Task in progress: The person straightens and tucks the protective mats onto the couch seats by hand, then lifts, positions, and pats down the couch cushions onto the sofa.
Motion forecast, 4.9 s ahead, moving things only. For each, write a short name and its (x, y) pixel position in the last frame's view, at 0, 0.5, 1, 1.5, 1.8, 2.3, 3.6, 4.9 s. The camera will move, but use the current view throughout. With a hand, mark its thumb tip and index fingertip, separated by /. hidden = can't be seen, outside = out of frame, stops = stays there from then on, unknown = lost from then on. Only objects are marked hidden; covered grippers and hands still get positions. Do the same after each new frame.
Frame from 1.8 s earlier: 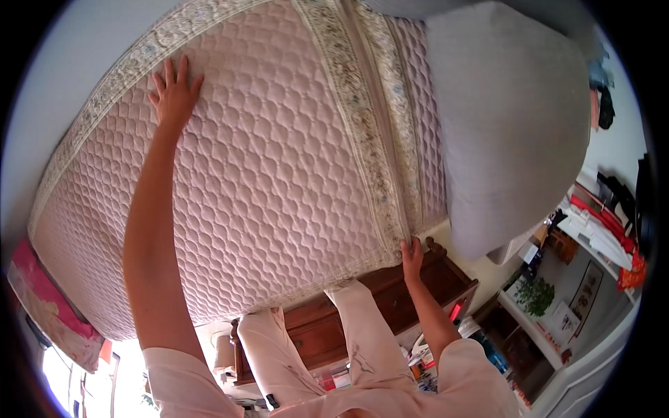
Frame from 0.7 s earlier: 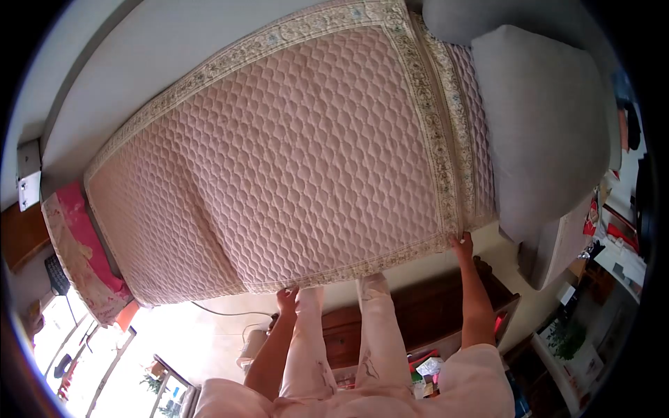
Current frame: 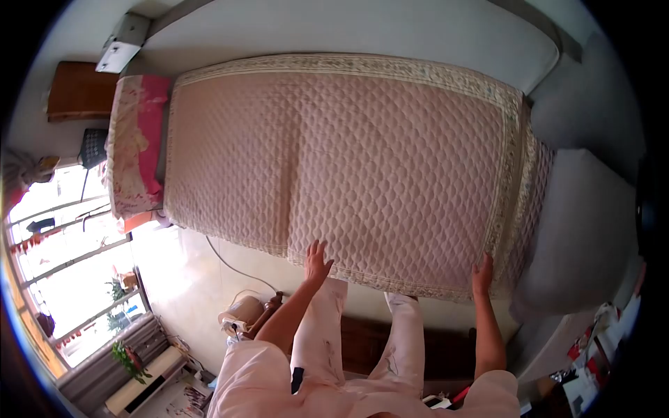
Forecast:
pink quilted mat with floral border: (308, 167) (285, 143) (269, 140) (274, 130) (270, 127) (290, 130) (288, 131) (293, 161)
left hand: (332, 262)/(325, 244) (249, 209)/(253, 189) (181, 147)/(169, 138) (180, 133)/(169, 128) (175, 128)/(168, 125) (201, 85)/(196, 75) (235, 78)/(234, 68) (173, 188)/(167, 185)
right hand: (476, 264)/(486, 251) (330, 198)/(342, 182) (257, 90)/(259, 87) (264, 62)/(270, 60) (260, 55)/(262, 52) (261, 55)/(262, 54) (269, 59)/(278, 58) (240, 253)/(236, 243)

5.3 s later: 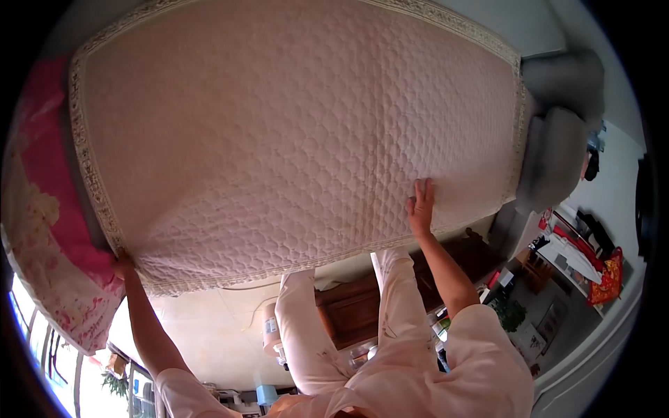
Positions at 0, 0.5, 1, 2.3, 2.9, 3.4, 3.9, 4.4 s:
pink quilted mat with floral border: (355, 131) (367, 121) (377, 134) (412, 126) stops
large gray cushion: (559, 157) (559, 157) (559, 157) (559, 157) (559, 157) (561, 154) (590, 174) (614, 204)
left hand: (119, 247)/(116, 252) (301, 182)/(295, 158) (304, 187)/(301, 163) (423, 320)/(416, 318) (499, 287)/(493, 289) (510, 309)/(505, 312) (571, 214)/(558, 203) (614, 215)/(608, 210)
right hand: (413, 200)/(418, 182) (350, 185)/(349, 167) (466, 196)/(475, 185) (486, 296)/(482, 297) (550, 217)/(546, 216) (566, 193)/(553, 191) (590, 200)/(585, 204) (621, 225)/(614, 233)

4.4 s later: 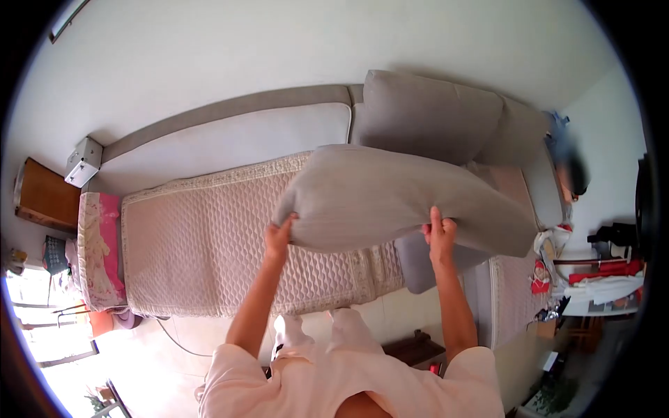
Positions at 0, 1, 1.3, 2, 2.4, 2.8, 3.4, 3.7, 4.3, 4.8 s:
large gray cushion: (397, 199) (246, 250) (244, 239) (260, 227) (250, 204) (254, 225) (253, 222) (268, 250) (261, 227) (249, 135)
left hand: (293, 215)/(295, 218) (202, 304)/(197, 294) (246, 262)/(242, 244) unknown
right hand: (434, 208)/(432, 230) (288, 310)/(293, 311) (281, 249)/(284, 237) (279, 202)/(278, 191) (276, 181)/(275, 169) (319, 188)/(321, 183) (274, 196)/(271, 185) (356, 249)/(358, 255) (362, 253)/(362, 249) (356, 85)/(359, 88)

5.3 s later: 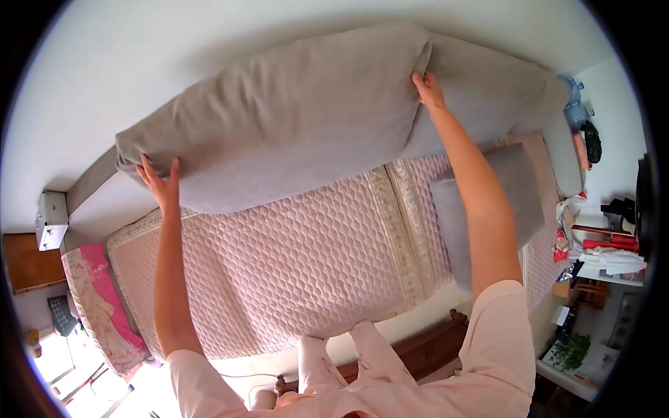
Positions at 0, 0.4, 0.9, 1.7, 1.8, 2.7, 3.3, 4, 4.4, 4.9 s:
large gray cushion: (287, 120) (285, 129) (289, 139) (295, 136) (293, 130) (284, 122) stops
large gray cushion: (465, 219) (465, 219) (465, 219) (465, 219) (465, 219) (492, 217) (421, 264) (423, 255) (420, 258) (422, 277)
left hand: (176, 161)/(144, 155) (169, 195)/(150, 201) (191, 191)/(191, 192) (250, 147)/(234, 133) (265, 168)/(254, 152) (382, 302)/(382, 292) (350, 331)/(334, 314) (346, 246)/(320, 243) (347, 241)/(333, 241) (326, 279)/(314, 276)
right hand: (412, 73)/(421, 70) (410, 142)/(413, 143) (390, 140)/(387, 144) (376, 138)/(391, 124) (382, 177)/(391, 161) (502, 276)/(496, 274) (346, 353)/(343, 352) (486, 258)/(492, 258) (490, 255)/(491, 259) (509, 282)/(506, 292)

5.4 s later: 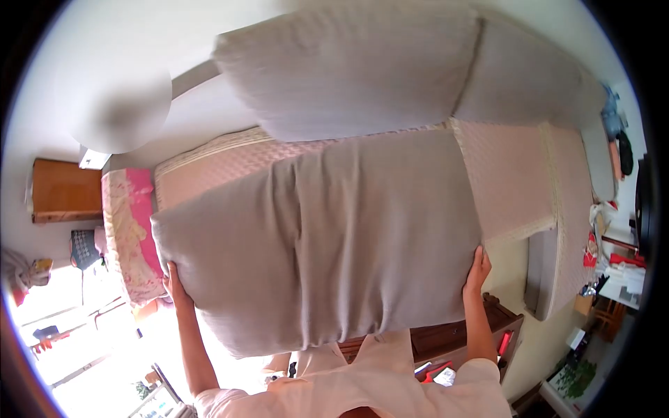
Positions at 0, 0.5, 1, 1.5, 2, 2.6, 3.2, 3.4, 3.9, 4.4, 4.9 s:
large gray cushion: (324, 246) (229, 252) (259, 246) (247, 248) (239, 231) (267, 231) (236, 232) (219, 267) (261, 239) (274, 239) (283, 241)
left hand: (169, 262)/(177, 260) (127, 264)/(130, 263) (240, 301)/(226, 291) (211, 198)/(199, 184) (230, 218)/(225, 205) (188, 205)/(189, 209) (142, 256)/(146, 251) (111, 295)/(115, 287) (198, 286)/(193, 280) (200, 256)/(192, 248) (208, 293)/(200, 287)
right hand: (483, 248)/(476, 260) (426, 259)/(420, 263) (365, 264)/(373, 253) (248, 169)/(254, 154) (268, 187)/(275, 177) (346, 154)/(360, 156) (372, 180)/(382, 181) (453, 255)/(458, 239) (342, 265)/(348, 256) (322, 221)/(329, 209) (350, 226)/(352, 228)

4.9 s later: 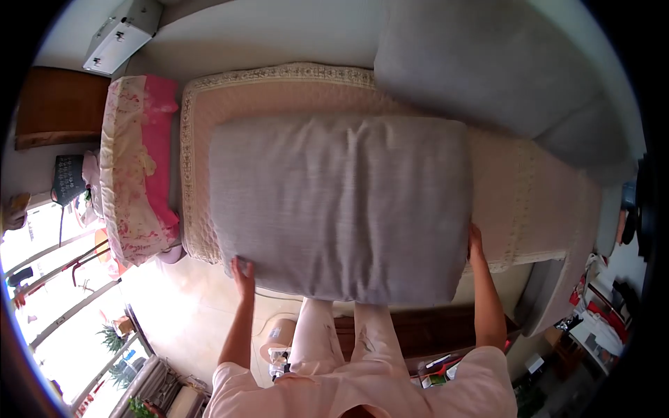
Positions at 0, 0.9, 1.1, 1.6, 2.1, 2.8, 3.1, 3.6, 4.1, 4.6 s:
large gray cushion: (343, 207) (367, 207) (415, 223) (309, 191) (309, 191) (312, 195) (315, 197) (305, 197) (230, 30) (242, 27)
left hand: (250, 264)/(237, 255) (207, 322)/(223, 316) (216, 346)/(232, 341) (200, 329)/(205, 324) (200, 294)/(188, 276) (198, 229)/(188, 213) (211, 125)/(205, 122) (171, 138)/(176, 138) (73, 97)/(78, 90) (107, 66)/(115, 69)

